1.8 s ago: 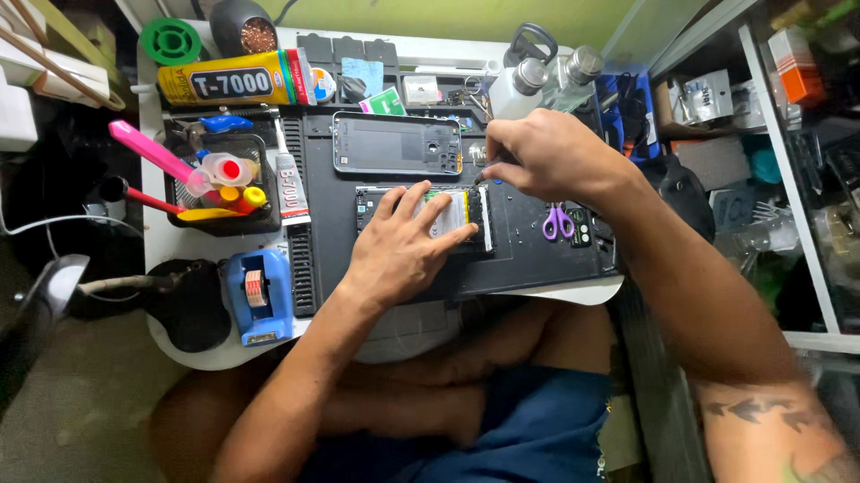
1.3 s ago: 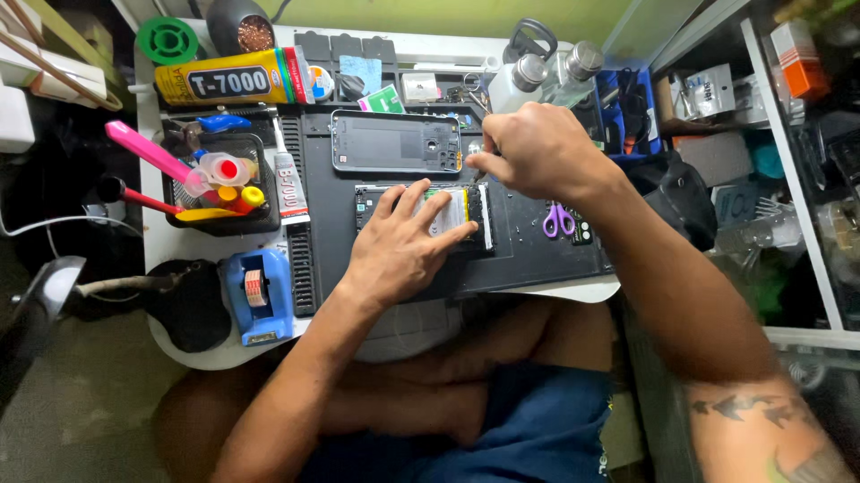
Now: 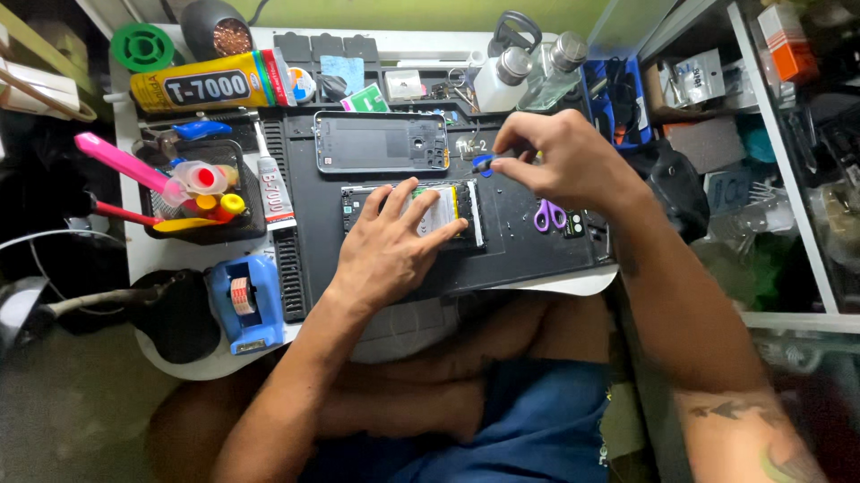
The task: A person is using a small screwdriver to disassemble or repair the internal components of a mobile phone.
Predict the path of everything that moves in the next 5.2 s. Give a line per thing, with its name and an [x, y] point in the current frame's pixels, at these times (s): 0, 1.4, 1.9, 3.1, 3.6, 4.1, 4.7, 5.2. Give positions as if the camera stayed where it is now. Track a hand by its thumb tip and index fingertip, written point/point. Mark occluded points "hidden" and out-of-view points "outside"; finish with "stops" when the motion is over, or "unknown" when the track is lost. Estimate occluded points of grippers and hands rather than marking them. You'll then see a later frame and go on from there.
small black and silver screwdriver: [508, 157] [531, 201] [504, 211] stops
left hand: [436, 245]/[457, 225] [435, 245]/[455, 225] [439, 229]/[442, 214] [434, 216]/[434, 217] stops
right hand: [496, 164]/[495, 154] [537, 202]/[539, 192] [508, 218]/[512, 207] [495, 213]/[501, 204] [496, 213]/[503, 204] [497, 214]/[504, 204] [495, 218]/[498, 209] [496, 220]/[494, 216]

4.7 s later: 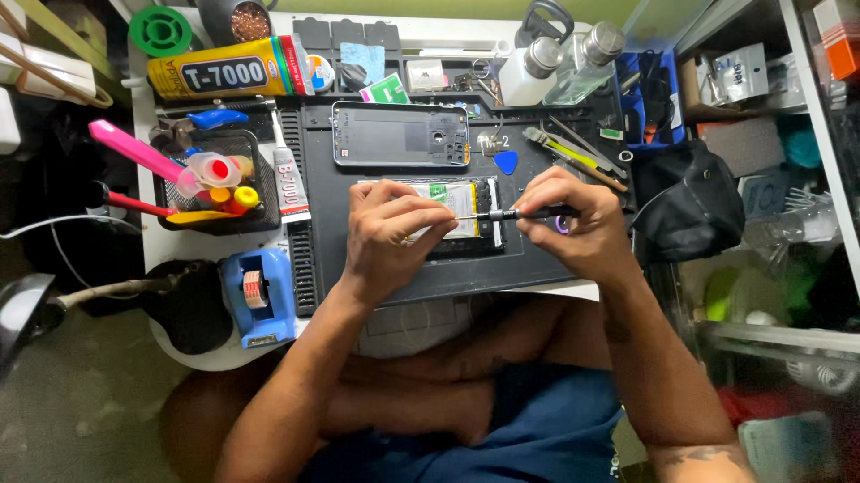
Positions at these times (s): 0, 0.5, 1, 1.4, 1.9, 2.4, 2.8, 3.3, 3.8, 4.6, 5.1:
small black and silver screwdriver: [519, 213] [520, 217] [541, 196] [534, 198] [528, 199] [524, 200] [512, 191] [496, 185] hidden hidden hidden
left hand: [454, 218]/[454, 222] [451, 218]/[455, 221] [476, 246]/[467, 213] [473, 257]/[475, 223] [474, 260]/[475, 224] [473, 260]/[474, 224] [473, 260]/[475, 226] [471, 260]/[475, 224] [437, 247]/[432, 195] [434, 259]/[433, 200] [435, 250]/[432, 197]
right hand: [517, 221]/[521, 212] [517, 224]/[516, 220] [541, 201]/[545, 196] [527, 203]/[530, 198] [521, 205]/[522, 199] [517, 205]/[523, 202] [504, 192]/[517, 189] [491, 195]/[510, 178] [481, 181]/[504, 176] [488, 187]/[513, 178] [488, 187]/[524, 174]

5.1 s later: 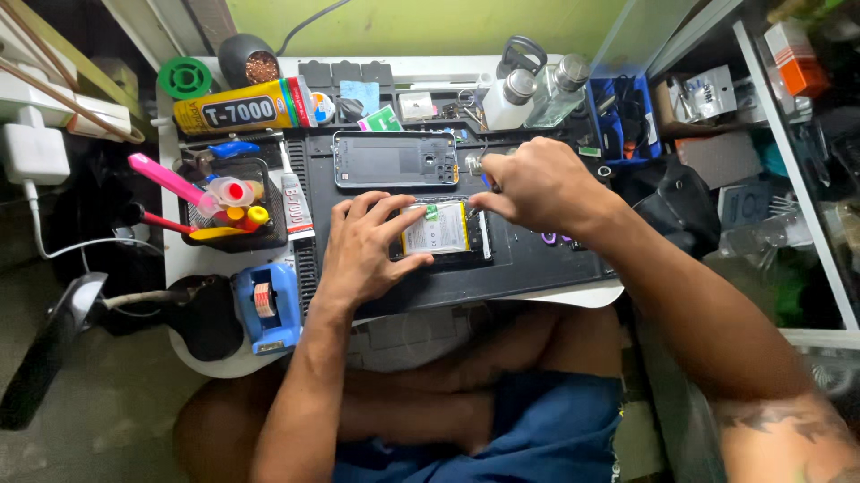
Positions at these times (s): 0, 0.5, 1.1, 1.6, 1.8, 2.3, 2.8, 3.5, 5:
small black and silver screwdriver: hidden hidden hidden [491, 192] [504, 192] [601, 227] [584, 224] [522, 221] [519, 221]
right hand: [473, 200]/[504, 188] [475, 195]/[499, 186] [472, 199]/[493, 185] [483, 204]/[499, 190] [491, 199]/[505, 190] [580, 237]/[587, 227] [577, 233]/[580, 221] [519, 217]/[521, 215] [518, 222]/[521, 215]

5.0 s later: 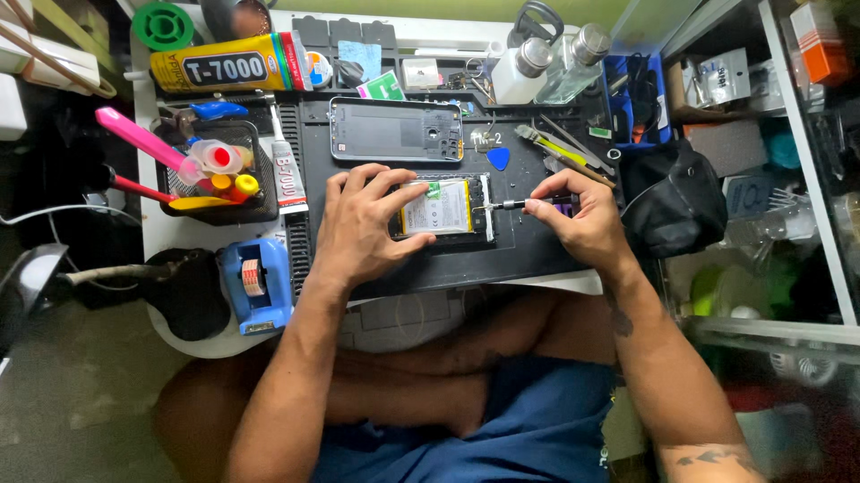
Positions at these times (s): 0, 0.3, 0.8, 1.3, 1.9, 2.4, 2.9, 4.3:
small black and silver screwdriver: [529, 203] [530, 203] [531, 204] [529, 204] [530, 206] [520, 203] [497, 187] [490, 192]
right hand: [529, 203]/[532, 196] [530, 208]/[534, 198] [530, 210]/[532, 201] [527, 211]/[533, 203] [528, 214]/[531, 206] [515, 202]/[524, 202] [481, 190]/[490, 170] [483, 189]/[509, 181]

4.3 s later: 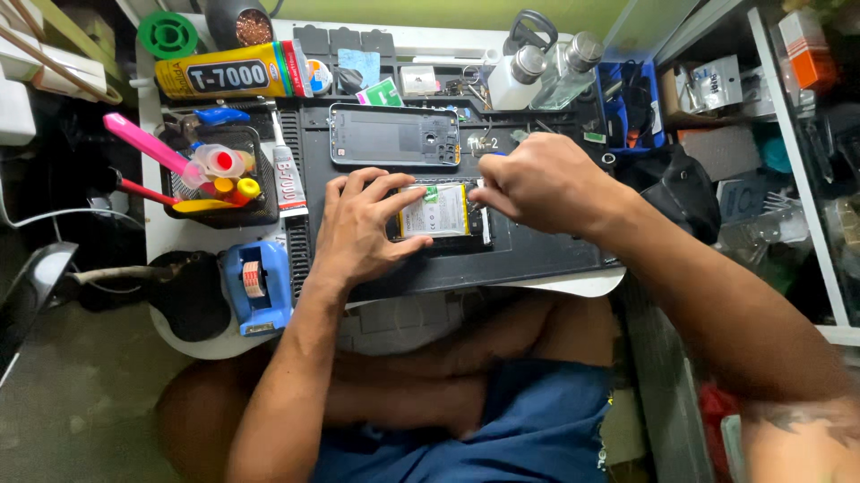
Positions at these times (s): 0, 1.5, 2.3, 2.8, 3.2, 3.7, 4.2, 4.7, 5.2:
small black and silver screwdriver: [484, 196] [496, 184] [490, 194] [548, 190] [594, 187] [596, 196] [590, 195] [533, 196] [527, 212]
left hand: [424, 241]/[423, 195] [416, 248]/[421, 178] [419, 245]/[416, 180] [421, 245]/[418, 183] [423, 243]/[420, 185] [425, 243]/[420, 185] [422, 243]/[418, 187] stops
right hand: [477, 193]/[503, 185] [490, 202]/[493, 167] [485, 202]/[491, 188] [482, 189]/[500, 187] [573, 200]/[574, 186] [584, 206]/[584, 196] [580, 205]/[580, 193] [531, 199]/[529, 194] [529, 211]/[526, 206]

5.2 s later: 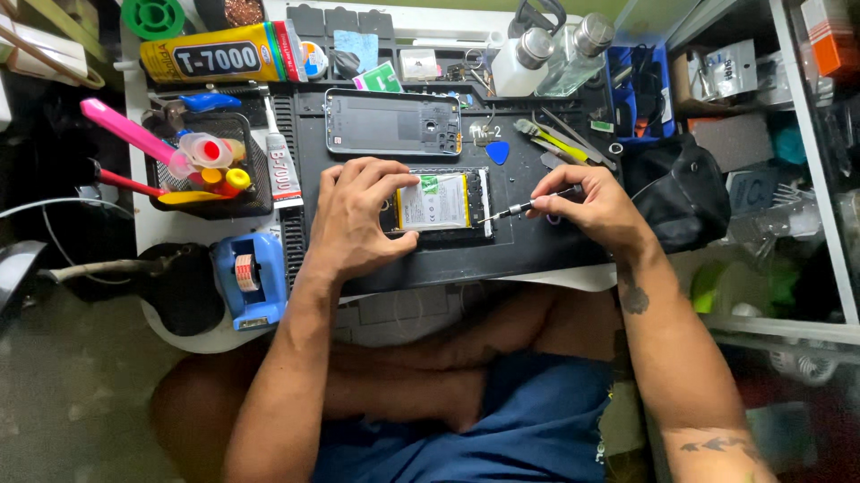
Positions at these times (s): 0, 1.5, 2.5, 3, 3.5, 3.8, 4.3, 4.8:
small black and silver screwdriver: [532, 204] [527, 208] [528, 208] [520, 211] [488, 215] stops
right hand: [534, 203]/[531, 198] [528, 204]/[526, 201] [529, 206]/[525, 201] [507, 209]/[527, 210] [493, 222]/[489, 211] [489, 218]/[500, 205] [490, 216]/[494, 198] [495, 221]/[496, 207]

